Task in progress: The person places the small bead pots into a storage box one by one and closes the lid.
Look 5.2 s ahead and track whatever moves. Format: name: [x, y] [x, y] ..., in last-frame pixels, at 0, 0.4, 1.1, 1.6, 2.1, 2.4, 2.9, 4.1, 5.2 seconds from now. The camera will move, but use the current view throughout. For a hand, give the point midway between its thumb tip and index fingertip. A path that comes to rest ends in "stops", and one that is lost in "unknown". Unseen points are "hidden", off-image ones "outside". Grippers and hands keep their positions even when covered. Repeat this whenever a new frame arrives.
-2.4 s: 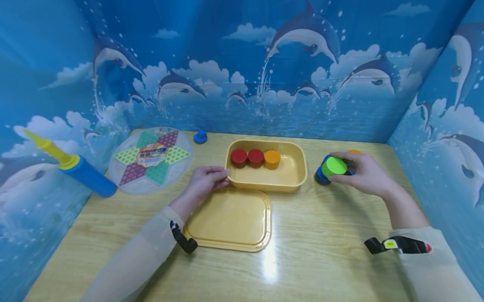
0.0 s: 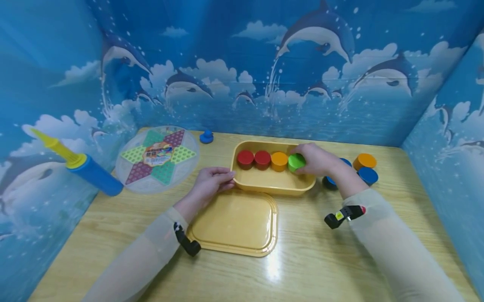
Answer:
blue bead pot: [329, 182] [329, 182] [329, 182] [329, 182] [329, 182] [329, 182] [333, 182] [332, 170] [268, 169]
right hand: [291, 163] [290, 162] [297, 157] [325, 156] [336, 172] [335, 175] [332, 178] [330, 168] [265, 168]

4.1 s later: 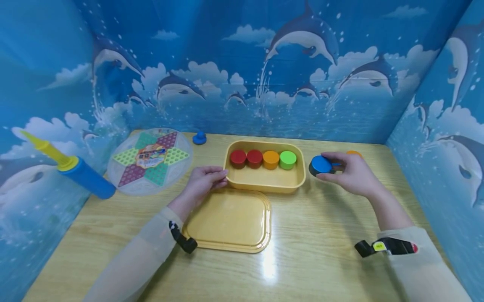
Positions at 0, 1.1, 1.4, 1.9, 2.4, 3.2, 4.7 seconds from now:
blue bead pot: [320, 166] [260, 167] [247, 170] [239, 174] stops
right hand: [319, 165] [258, 166] [244, 171] [236, 175] [233, 174] [254, 165] [331, 157]

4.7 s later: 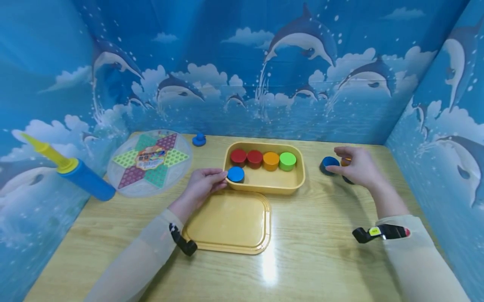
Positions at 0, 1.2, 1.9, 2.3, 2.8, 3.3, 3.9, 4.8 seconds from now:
blue bead pot: [329, 165] [324, 165] [319, 154] [300, 156] [277, 163] [260, 170] [252, 176] [253, 176]
right hand: [330, 158] [323, 162] [316, 151] [298, 155] [273, 162] [257, 170] [251, 176] [266, 169]

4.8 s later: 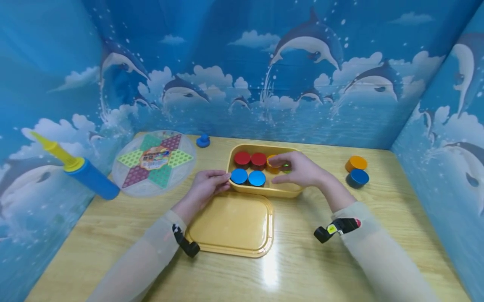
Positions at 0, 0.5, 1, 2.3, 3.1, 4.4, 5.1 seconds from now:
blue bead pot: [358, 178] [358, 178] [358, 178] [357, 178] [353, 175] [294, 167] [277, 175]
right hand: [270, 171] [304, 163] [343, 160] [358, 176] [353, 172] [293, 168] [276, 176]

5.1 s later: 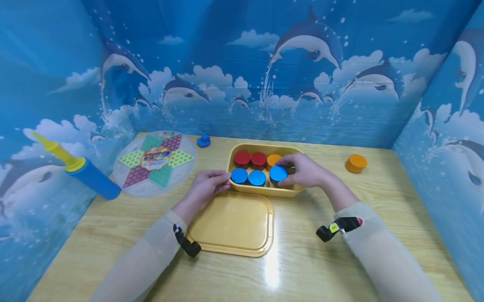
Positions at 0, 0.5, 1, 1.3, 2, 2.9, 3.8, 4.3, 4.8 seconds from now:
orange bead pot: [356, 164] [356, 164] [356, 164] [356, 164] [356, 164] [356, 164] [357, 162] [345, 158] [323, 159]
right hand: [276, 175] [273, 179] [274, 179] [277, 177] [304, 168] [357, 152] [357, 159] [344, 155] [321, 157]

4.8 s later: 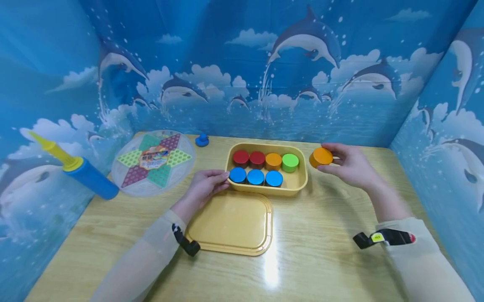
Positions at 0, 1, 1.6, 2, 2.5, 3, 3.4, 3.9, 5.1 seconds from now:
orange bead pot: [321, 158] [292, 173] [290, 175] [290, 177] [290, 179] stops
left hand: [227, 173] [227, 172] [227, 173] [227, 173] [227, 174] [227, 173] [227, 174] [215, 169] [181, 194]
right hand: [320, 156] [289, 172] [287, 177] [288, 178] [287, 179] [286, 180] [287, 175] [300, 168] [295, 205]

